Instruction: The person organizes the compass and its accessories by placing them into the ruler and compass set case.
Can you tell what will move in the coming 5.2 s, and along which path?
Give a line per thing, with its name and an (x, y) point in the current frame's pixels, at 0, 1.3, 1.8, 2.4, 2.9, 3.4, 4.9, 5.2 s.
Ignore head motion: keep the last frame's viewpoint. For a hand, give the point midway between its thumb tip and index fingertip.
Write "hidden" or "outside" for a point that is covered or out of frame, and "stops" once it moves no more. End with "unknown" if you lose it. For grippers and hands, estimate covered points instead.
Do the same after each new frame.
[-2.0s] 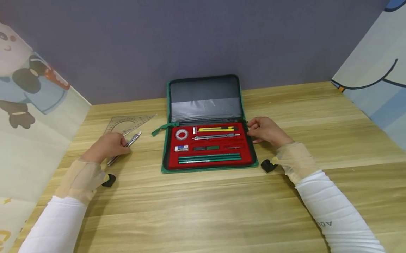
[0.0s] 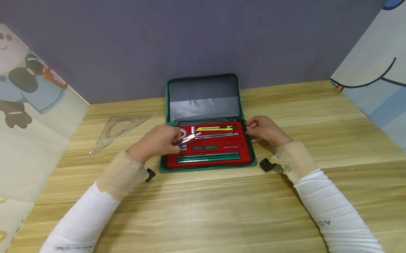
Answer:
silver metal compass: (182, 142) (210, 138) (216, 140) (220, 141) (220, 141) (220, 141) (217, 141) (217, 141)
left hand: (175, 146) (203, 141) (211, 142) (217, 143) (218, 142) (219, 141) (189, 129) (167, 125)

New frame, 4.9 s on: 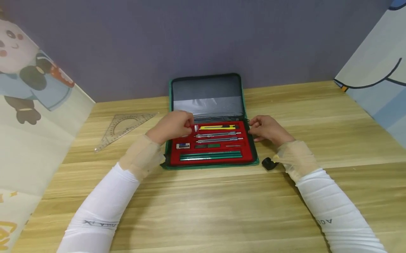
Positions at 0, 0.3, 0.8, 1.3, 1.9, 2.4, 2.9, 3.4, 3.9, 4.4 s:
left hand: (192, 128) (171, 123) (139, 121) (116, 127) (110, 130) (110, 129) (111, 131) (109, 128) unknown
right hand: (252, 128) (252, 128) (252, 128) (251, 128) (252, 128) (252, 128) (252, 128) (252, 128) (252, 128) (254, 120)

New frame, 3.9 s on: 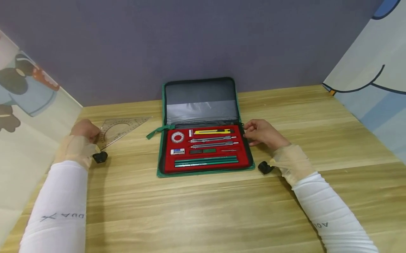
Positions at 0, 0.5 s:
right hand: (246, 132) (249, 124)

